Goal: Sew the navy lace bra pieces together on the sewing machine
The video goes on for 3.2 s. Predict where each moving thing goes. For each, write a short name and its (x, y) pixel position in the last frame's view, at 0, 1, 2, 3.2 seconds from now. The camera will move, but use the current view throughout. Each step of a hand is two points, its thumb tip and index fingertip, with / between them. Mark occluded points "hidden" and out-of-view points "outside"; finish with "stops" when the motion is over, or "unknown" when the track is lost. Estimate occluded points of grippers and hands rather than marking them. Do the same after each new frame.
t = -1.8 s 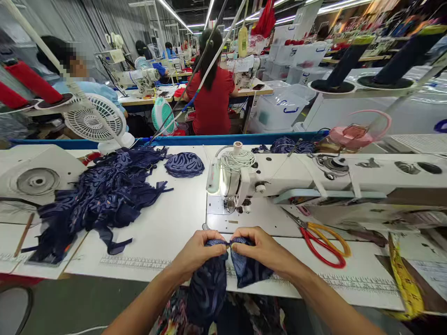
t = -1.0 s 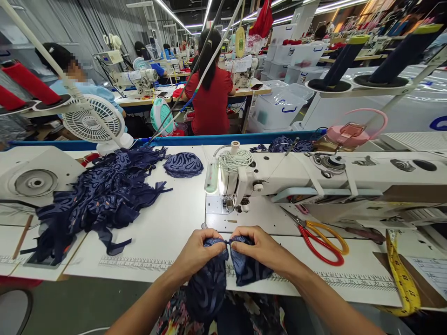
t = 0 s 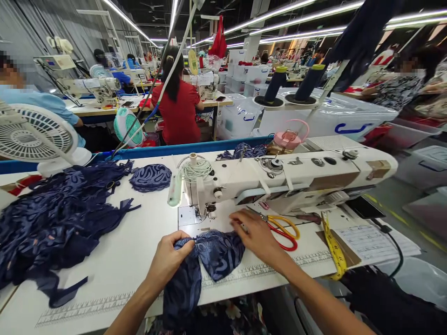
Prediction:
navy lace bra cup piece: (183, 287) (189, 293) (195, 292) (198, 291)
navy lace bra cup piece: (221, 253) (226, 246) (223, 245) (221, 240)
scissors with red and yellow handles: (278, 229) (232, 281) (230, 282) (230, 278)
left hand: (194, 240)/(191, 246) (198, 245)/(197, 250) (193, 250)/(197, 249) (199, 244)/(199, 246)
right hand: (235, 221)/(230, 221) (226, 267)/(237, 303) (219, 276)/(229, 299) (224, 278)/(240, 287)

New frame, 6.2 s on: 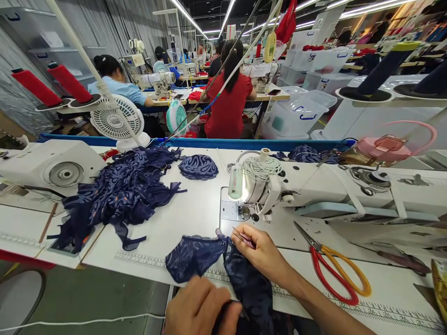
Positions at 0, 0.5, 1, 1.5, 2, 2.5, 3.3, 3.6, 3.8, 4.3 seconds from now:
navy lace bra cup piece: (250, 289) (253, 287) (249, 277) (248, 272) (249, 264) (246, 252) (246, 263) (245, 255) (245, 257) (246, 253)
navy lace bra cup piece: (194, 258) (189, 249) (192, 250) (193, 249) (201, 243) stops
pink thread snips: (244, 239) (249, 245) (248, 249) (249, 250) (248, 248) (252, 254) (250, 243) (247, 250) stops
left hand: (225, 283)/(229, 274) (225, 245)/(231, 244) (223, 242)/(230, 242) (225, 244)/(233, 243) (227, 248)/(237, 246) (224, 246)/(229, 245) (228, 238)/(228, 247) (227, 240)/(227, 244) (227, 242)/(228, 245) (226, 247)/(231, 249)
right hand: (234, 237)/(239, 245) (240, 244)/(243, 249) (253, 254)/(253, 257) (251, 251)/(256, 261) (252, 253)/(258, 266) (252, 254)/(258, 264) (242, 244)/(246, 248) (250, 253)/(249, 254) (249, 252)/(251, 258) (248, 255)/(256, 269)

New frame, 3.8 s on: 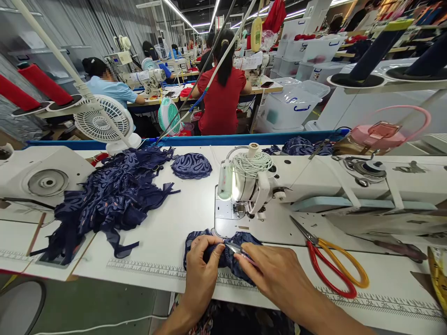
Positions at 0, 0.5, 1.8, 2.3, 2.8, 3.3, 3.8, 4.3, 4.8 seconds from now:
navy lace bra cup piece: (238, 258) (239, 254) (237, 290) outside (193, 334) outside outside outside outside
navy lace bra cup piece: (198, 248) (197, 245) (174, 207) (174, 207) (173, 208) (178, 233) (255, 324) outside outside
pink thread snips: (239, 250) (237, 253) (293, 245) (357, 251) stops
left hand: (220, 243)/(221, 246) (219, 248)/(224, 250) (232, 252)/(231, 254) (241, 313)/(242, 310) (201, 334)/(202, 321) outside outside outside outside
right hand: (242, 253)/(244, 258) (240, 256)/(250, 270) (285, 250)/(284, 240) (314, 272)/(304, 254) (186, 200)/(188, 194) (191, 240)/(191, 247) (271, 286)/(251, 289) outside/(285, 333) outside

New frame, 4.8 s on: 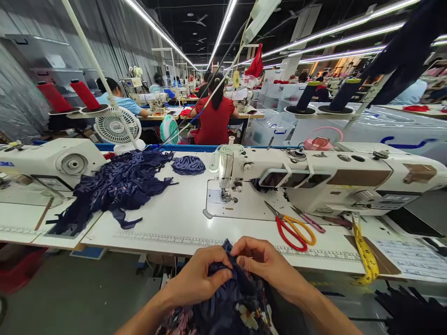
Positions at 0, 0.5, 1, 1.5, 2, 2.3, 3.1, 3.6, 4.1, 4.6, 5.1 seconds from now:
navy lace bra cup piece: (220, 290) (223, 277) (222, 281) (211, 249) (220, 257) (225, 256) (219, 256) (215, 260) (217, 260) (179, 203) (189, 212)
navy lace bra cup piece: (237, 274) (235, 268) (236, 269) (218, 248) (228, 257) (231, 256) (225, 257) (222, 261) (223, 260) (182, 207) (197, 219)
left hand: (229, 273)/(230, 274) (226, 266)/(231, 270) (224, 267)/(229, 271) (215, 226)/(217, 230) (222, 237)/(225, 236) (222, 242)/(222, 247) (221, 230)/(223, 235) (222, 230)/(221, 238) (222, 231)/(219, 239) (211, 204)/(211, 208) (220, 201)/(220, 205)
right hand: (236, 257)/(234, 258) (237, 246)/(233, 252) (241, 244)/(237, 248) unknown

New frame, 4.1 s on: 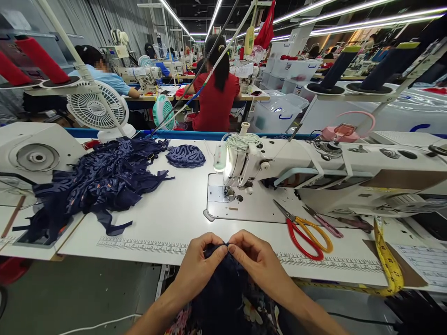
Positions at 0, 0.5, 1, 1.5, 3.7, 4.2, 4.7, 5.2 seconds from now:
navy lace bra cup piece: (222, 284) (174, 207) (186, 215) (188, 212) (193, 206) (195, 202) (193, 204) (192, 205)
navy lace bra cup piece: (229, 281) (179, 209) (197, 221) (200, 217) (207, 213) (208, 209) (207, 213) (207, 213)
left hand: (228, 245)/(224, 254) (213, 207)/(213, 211) (222, 202)/(223, 205) (222, 199)/(221, 202) (222, 192)/(223, 189) unknown
right hand: (230, 245)/(230, 253) (218, 211)/(221, 218) (230, 202)/(228, 207) (238, 209)/(228, 208) (239, 212)/(227, 202) (243, 204)/(234, 200) (256, 192)/(248, 198) (249, 196)/(240, 201)

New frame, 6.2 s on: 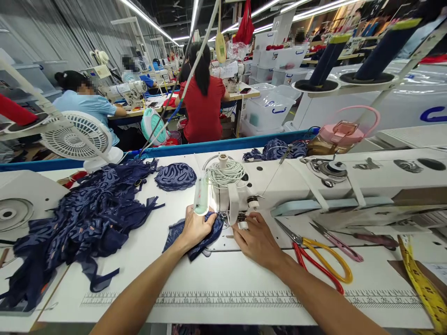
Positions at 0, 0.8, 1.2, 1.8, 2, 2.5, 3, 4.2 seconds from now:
navy lace bra cup piece: (183, 235) (210, 319) outside outside outside outside outside (200, 332)
navy lace bra cup piece: (200, 244) (214, 319) outside outside outside outside outside (240, 329)
left hand: (212, 214)/(212, 217) (209, 269)/(211, 274) (221, 307)/(227, 290) (200, 294)/(215, 303) (227, 316)/(228, 305) (232, 331)/(230, 315) (233, 322)/(227, 317) (216, 289)/(216, 288)
right hand: (238, 226)/(230, 228) (223, 302)/(218, 298) (236, 312)/(226, 312) (255, 301)/(260, 323) (246, 310)/(253, 323) (246, 313)/(248, 318) (235, 313)/(234, 314) (238, 298)/(239, 301)

